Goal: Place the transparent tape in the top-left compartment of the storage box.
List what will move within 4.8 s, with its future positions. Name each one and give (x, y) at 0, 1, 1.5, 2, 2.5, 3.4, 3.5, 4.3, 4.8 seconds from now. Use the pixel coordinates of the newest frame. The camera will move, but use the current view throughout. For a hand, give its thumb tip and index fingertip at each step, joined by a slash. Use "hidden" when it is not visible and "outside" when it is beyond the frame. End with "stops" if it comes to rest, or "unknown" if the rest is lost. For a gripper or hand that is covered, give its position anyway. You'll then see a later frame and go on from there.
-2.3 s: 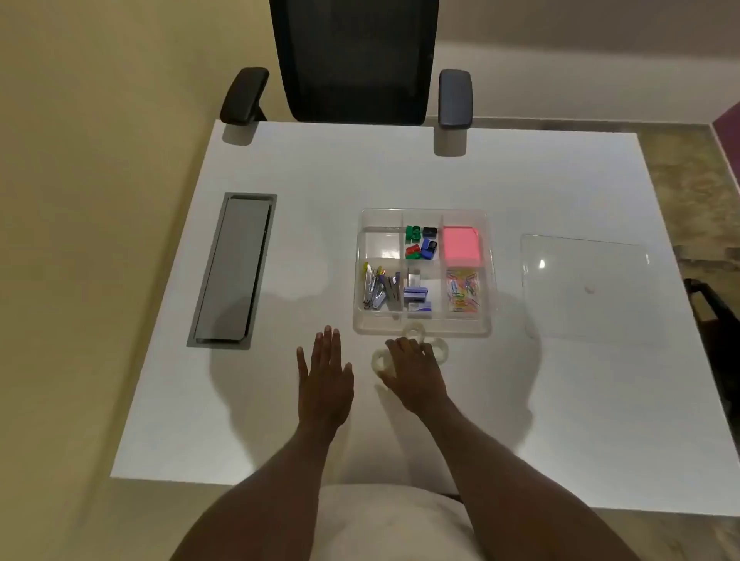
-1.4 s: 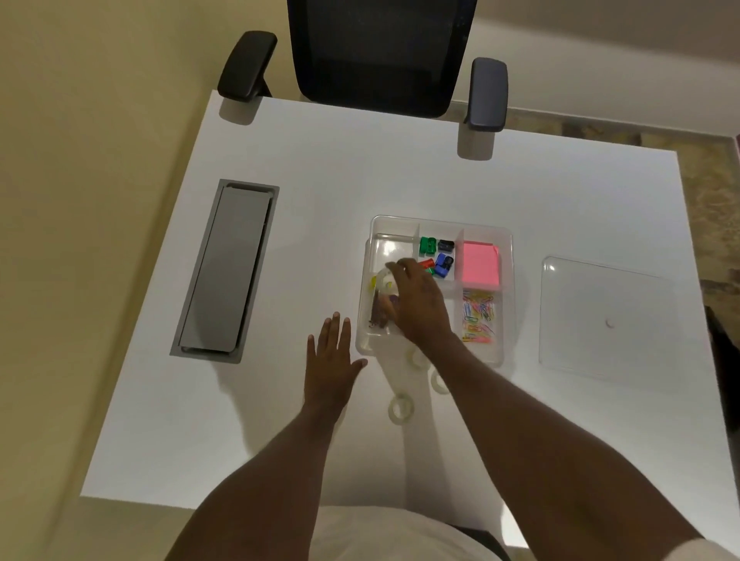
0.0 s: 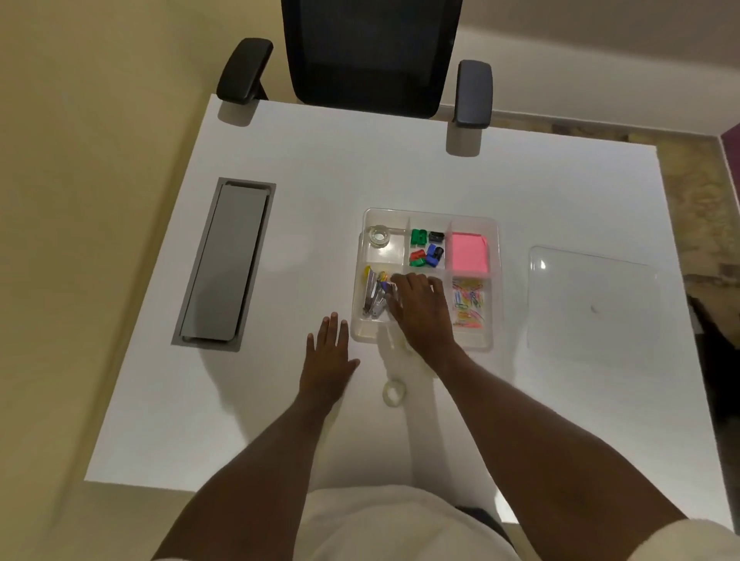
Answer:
transparent tape roll: hidden (408, 354) (388, 301) (395, 242) (398, 244) (393, 241) stops
transparent tape roll: (438, 365) (438, 365) (438, 365) (438, 365) (438, 365) (437, 366) (436, 366) (404, 344) (389, 244)
left hand: (358, 357)/(341, 319) (360, 364)/(342, 321) (361, 363)/(342, 320) (360, 364)/(341, 321) (368, 370)/(349, 327) (361, 371)/(341, 322) stops
right hand: (394, 297)/(396, 285) (409, 370)/(409, 354) (392, 318)/(388, 302) (404, 243)/(399, 241) (410, 247)/(404, 243) (433, 379)/(437, 364) (432, 382)/(438, 365) (402, 365)/(407, 352) (400, 253)/(394, 247)

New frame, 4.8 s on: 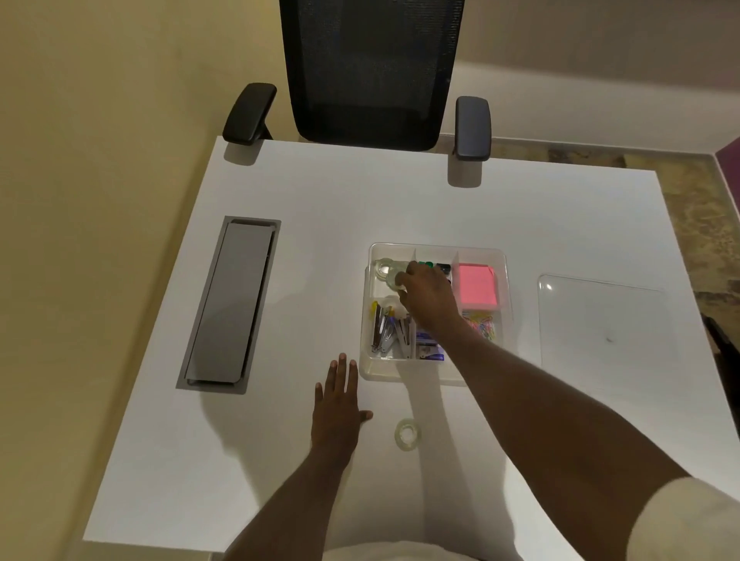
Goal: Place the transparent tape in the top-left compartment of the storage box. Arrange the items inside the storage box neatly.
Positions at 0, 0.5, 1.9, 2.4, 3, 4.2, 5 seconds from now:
transparent tape roll: (397, 280) (384, 282) (385, 290) (385, 290) (385, 290) (385, 290) hidden
transparent tape roll: (407, 434) (407, 434) (407, 431) (392, 413) (410, 288) stops
left hand: (371, 410)/(349, 359) (371, 410)/(349, 360) (373, 412)/(351, 360) (376, 410)/(352, 359) (373, 409)/(350, 359) (343, 378)/(340, 354) (396, 300)/(385, 268)
right hand: (408, 288)/(402, 282) (389, 287)/(388, 281) (403, 465)/(404, 420) (392, 422)/(394, 388) (406, 301)/(411, 274) (440, 305)/(432, 290) (404, 286)/(403, 269)

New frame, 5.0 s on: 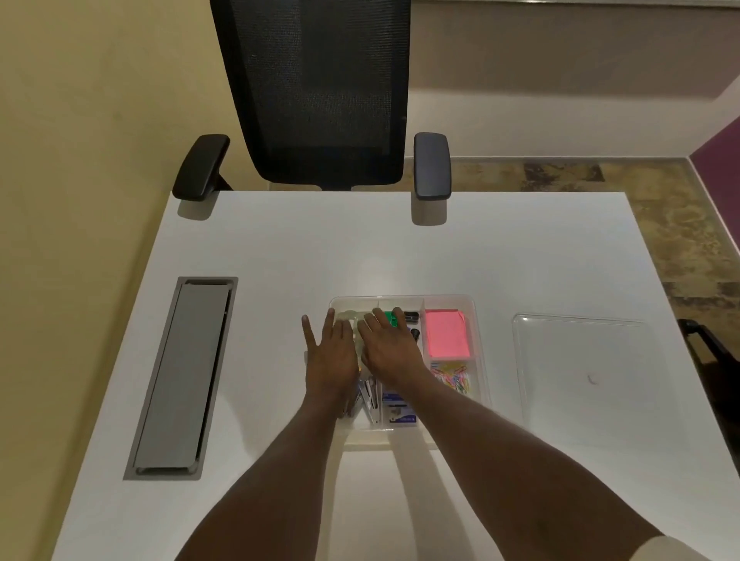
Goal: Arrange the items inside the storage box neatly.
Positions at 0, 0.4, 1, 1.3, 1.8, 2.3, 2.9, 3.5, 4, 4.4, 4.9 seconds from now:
transparent tape roll: (347, 319) (350, 318) (357, 319) (362, 319) stops
left hand: (359, 359)/(346, 324) (368, 347)/(351, 316) (360, 345)/(353, 314) (372, 344)/(359, 311) (354, 347)/(345, 336) (361, 351)/(347, 343) (369, 358)/(352, 362) (362, 354)/(355, 362) (370, 357)/(357, 349) (359, 382)/(347, 365) (383, 433)/(374, 399)
right hand: (366, 345)/(364, 324) (360, 347)/(363, 321) (367, 343)/(364, 313) (365, 345)/(364, 317) (377, 348)/(373, 331) (365, 361)/(368, 353) (369, 363)/(372, 349) (389, 372)/(384, 342) (386, 376)/(386, 343) (405, 402)/(404, 367) (450, 451)/(453, 415)

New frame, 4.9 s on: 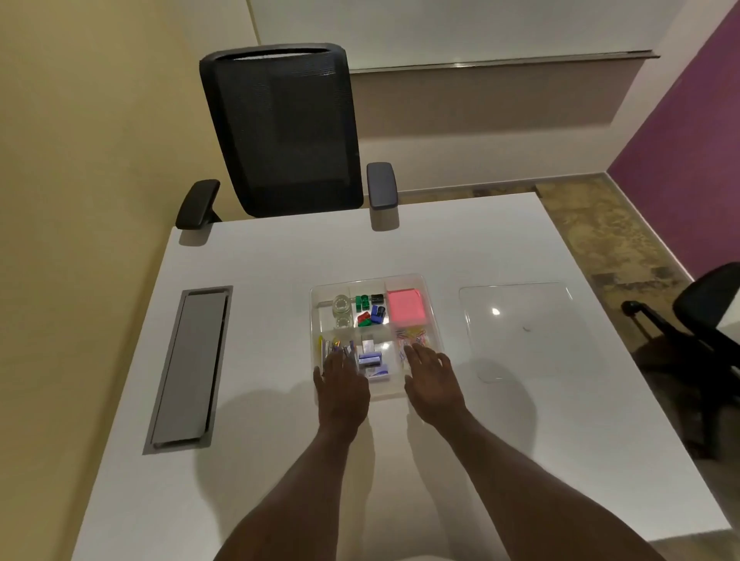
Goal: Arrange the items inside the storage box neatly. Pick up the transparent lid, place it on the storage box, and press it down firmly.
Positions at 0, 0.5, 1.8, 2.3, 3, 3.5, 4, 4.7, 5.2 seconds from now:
transparent plastic lid: (526, 329) (526, 329) (525, 335) (526, 309) (419, 287) (364, 295) (378, 326) stops
left hand: (357, 370)/(349, 348) (442, 368)/(432, 351) (493, 332)/(465, 318) (465, 309)/(456, 294) (335, 296)/(342, 285) (281, 311)/(287, 306) (308, 334)/(300, 326) (313, 330)/(308, 327) (314, 330)/(312, 330)
right hand: (411, 377)/(411, 351) (494, 356)/(495, 329) (567, 324)/(578, 310) (593, 299)/(594, 287) (503, 283)/(492, 280) (451, 292)/(446, 282) (444, 313)/(453, 307) (433, 307)/(434, 310) (431, 305)/(432, 308)

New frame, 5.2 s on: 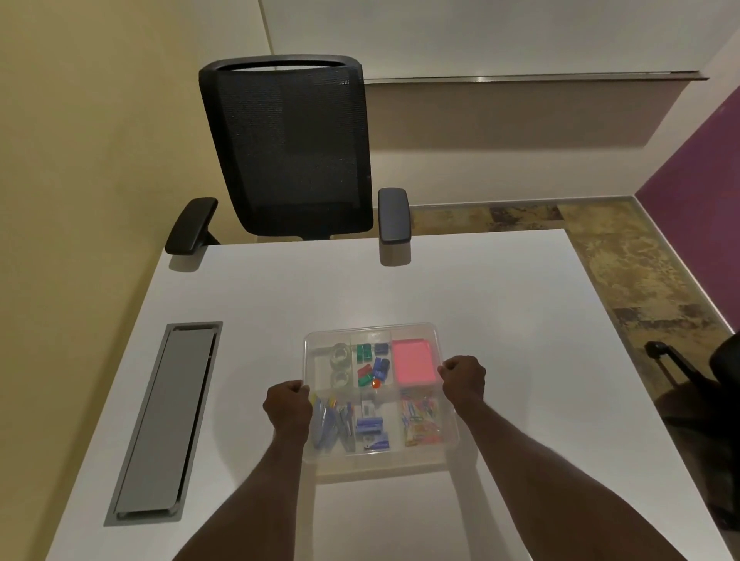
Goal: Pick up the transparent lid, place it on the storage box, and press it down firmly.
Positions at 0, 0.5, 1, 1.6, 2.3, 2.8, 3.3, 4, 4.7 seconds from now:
transparent plastic lid: (376, 385) (381, 398) (381, 398) (382, 397) (380, 398) (379, 399) (380, 405) stops
left hand: (307, 391)/(305, 390) (309, 405)/(306, 400) (397, 360)/(391, 332) (380, 367)/(364, 333) (352, 362)/(330, 335) (339, 367)/(314, 339) (350, 397)/(335, 365) (342, 421)/(326, 389) (342, 425)/(326, 394)
right hand: (442, 369)/(443, 372) (448, 383)/(452, 383) (423, 362)/(435, 334) (420, 365)/(432, 336) (419, 368)/(432, 338) (419, 370)/(433, 340) (434, 412)/(443, 383) (430, 417)/(444, 392) (428, 416)/(439, 390)

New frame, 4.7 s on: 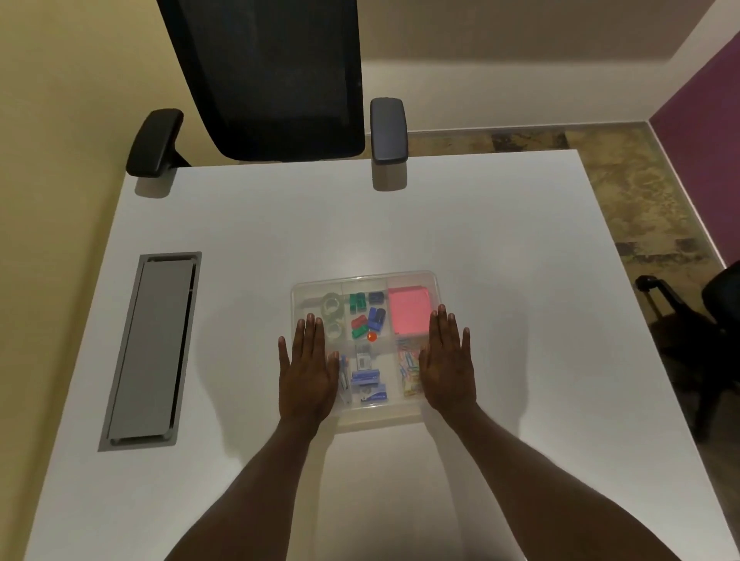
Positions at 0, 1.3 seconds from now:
left hand: (334, 354)/(317, 324) (366, 414)/(364, 372)
right hand: (424, 343)/(436, 318) (385, 430)/(385, 396)

